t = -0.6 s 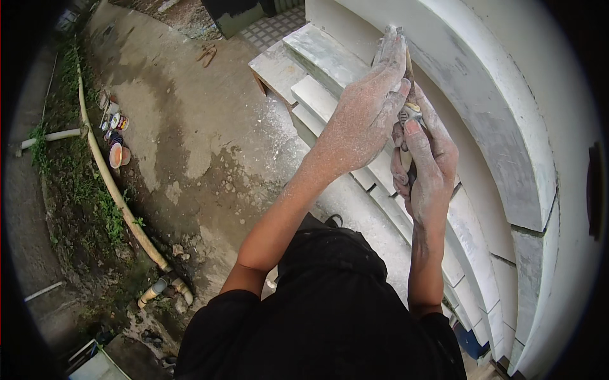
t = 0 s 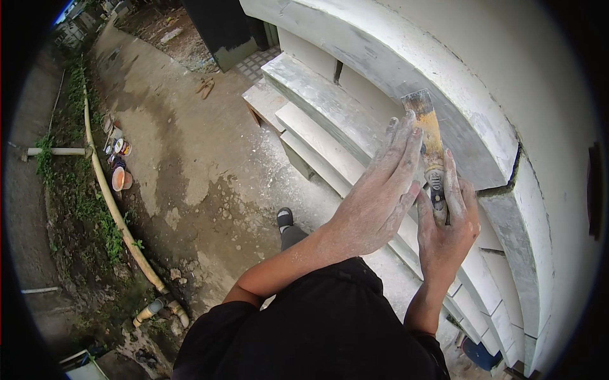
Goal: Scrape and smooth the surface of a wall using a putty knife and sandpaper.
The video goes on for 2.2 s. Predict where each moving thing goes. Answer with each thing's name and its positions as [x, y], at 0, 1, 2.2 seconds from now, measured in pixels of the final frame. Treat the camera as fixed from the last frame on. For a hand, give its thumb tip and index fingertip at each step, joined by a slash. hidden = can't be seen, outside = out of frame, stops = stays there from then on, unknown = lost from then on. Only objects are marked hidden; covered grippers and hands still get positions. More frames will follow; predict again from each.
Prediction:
putty knife with black handle: [433, 157] [451, 176] [444, 166]
left hand: [413, 181]/[407, 124] [443, 178]/[440, 115] [436, 160]/[431, 101]
right hand: [422, 200]/[449, 159] [440, 217]/[457, 180] [449, 186]/[449, 157]

